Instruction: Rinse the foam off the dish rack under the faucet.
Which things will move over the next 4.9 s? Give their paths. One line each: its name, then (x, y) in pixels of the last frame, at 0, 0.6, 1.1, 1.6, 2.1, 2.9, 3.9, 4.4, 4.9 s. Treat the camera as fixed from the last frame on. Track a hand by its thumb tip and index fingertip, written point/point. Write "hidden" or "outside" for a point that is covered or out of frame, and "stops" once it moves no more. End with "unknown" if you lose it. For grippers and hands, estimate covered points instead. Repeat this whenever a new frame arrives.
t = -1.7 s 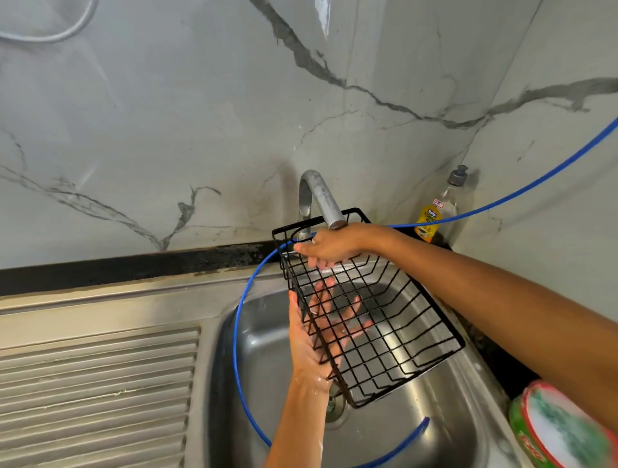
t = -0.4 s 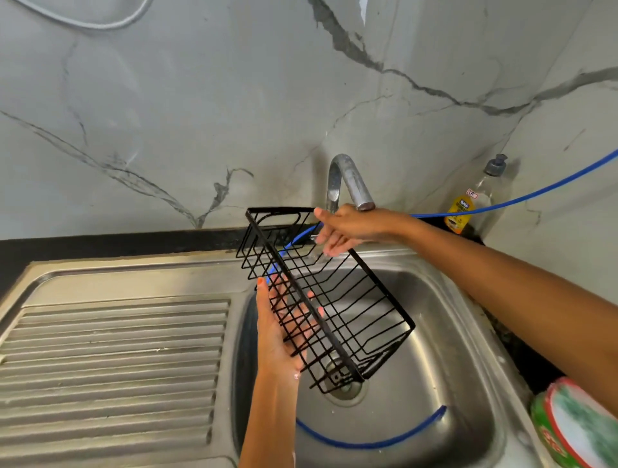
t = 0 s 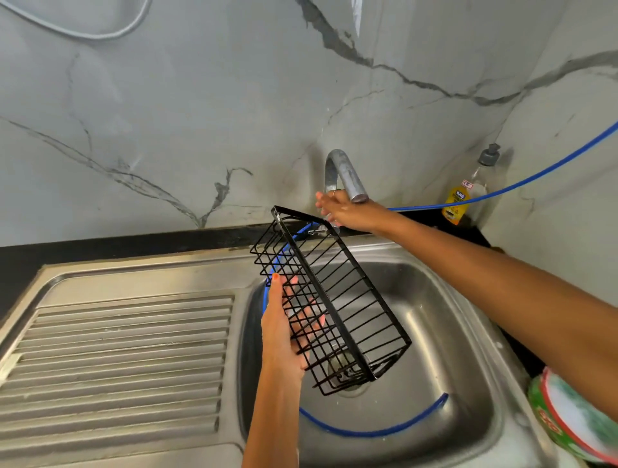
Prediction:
black wire dish rack: (328, 301) (348, 332) (361, 348) (358, 342) (370, 332) (361, 333) (360, 310) (352, 296) (334, 285)
left hand: (283, 276)/(303, 281) (317, 292)/(303, 306) (338, 300)/(315, 311) (337, 300)/(310, 304) (348, 273)/(326, 273) (386, 244)/(379, 248) (377, 208)/(343, 232) (315, 214)/(298, 196) (304, 268)/(307, 273)
right hand: (311, 194)/(319, 215) (321, 228)/(321, 226) (320, 232)/(319, 229) (333, 239)/(331, 243) (377, 287)/(389, 273) (377, 321)/(380, 320) (385, 300)/(410, 277) (365, 296)/(393, 262) (351, 279)/(367, 245)

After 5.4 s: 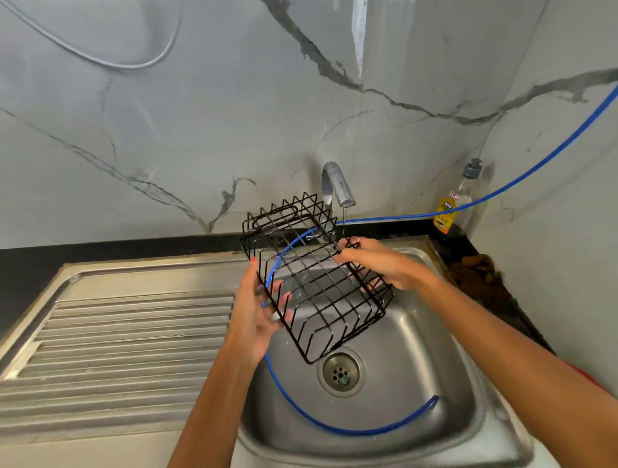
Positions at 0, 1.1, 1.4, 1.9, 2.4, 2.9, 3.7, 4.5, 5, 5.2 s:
black wire dish rack: (317, 278) (355, 292) (339, 292) (330, 291) (354, 289) (390, 285) (390, 299) (373, 298) (381, 300) (367, 312)
left hand: (259, 259)/(276, 274) (334, 269)/(326, 243) (304, 282)/(301, 268) (292, 291)/(294, 312) (296, 289)/(291, 302) (344, 234)/(317, 231) (385, 228)/(357, 235) (359, 233)/(340, 249) (346, 238)/(337, 247) (322, 250)/(319, 261)
right hand: (334, 258)/(333, 252) (373, 295)/(362, 302) (360, 284)/(352, 291) (342, 260)/(338, 249) (356, 271)/(338, 243) (385, 290)/(378, 263) (383, 293)/(388, 269) (404, 278)/(381, 299) (382, 316)/(366, 319) (386, 318)/(372, 324)

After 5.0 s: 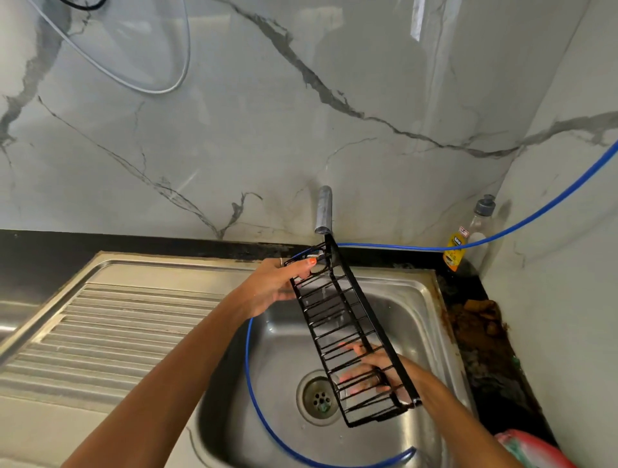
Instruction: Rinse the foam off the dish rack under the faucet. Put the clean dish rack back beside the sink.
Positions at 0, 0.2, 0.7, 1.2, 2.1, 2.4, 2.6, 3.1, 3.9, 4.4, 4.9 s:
black wire dish rack: (351, 333) (338, 342) (321, 343) (290, 317) (335, 340) (320, 350) (311, 352) (314, 348) (332, 351) (321, 344) (294, 349)
chrome faucet handle: (312, 257) (312, 257) (312, 257) (312, 257) (312, 257) (311, 252) (310, 255) (318, 252) (325, 255) stops
left hand: (316, 265)/(314, 271) (299, 273)/(300, 282) (269, 298)/(274, 318) (228, 328)/(240, 334) (275, 324)/(298, 339) (253, 317)/(267, 325) (244, 318)/(254, 327) (246, 318)/(251, 328) (266, 318)/(266, 336) (253, 295)/(252, 316) (294, 297)/(219, 313)
right hand: (354, 349)/(341, 349) (359, 352)/(346, 355) (353, 316)/(349, 319) (304, 258)/(329, 279) (325, 244)/(322, 252) (313, 257)/(307, 246) (310, 264)/(309, 252) (302, 262)/(310, 253) (306, 280)/(299, 283) (312, 297)/(308, 299) (294, 366)/(281, 362)

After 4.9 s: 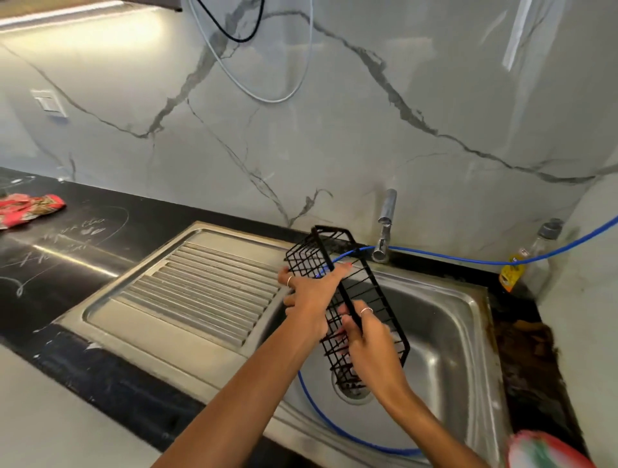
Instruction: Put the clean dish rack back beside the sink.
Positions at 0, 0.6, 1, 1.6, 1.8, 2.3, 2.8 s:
black wire dish rack: (348, 304) (307, 262) (258, 272) (184, 277) (181, 280) (183, 287) (179, 286)
left hand: (356, 261)/(292, 269) (257, 299)/(271, 318) (221, 279)/(241, 294) (160, 261)/(160, 272) (161, 262)/(160, 272) (168, 268)/(167, 277) (164, 264)/(159, 279)
right hand: (346, 316)/(337, 310) (331, 262)/(321, 256) (290, 272)/(281, 262) (212, 266)/(229, 268) (207, 271)/(224, 280) (210, 279)/(225, 289) (221, 291)/(236, 285)

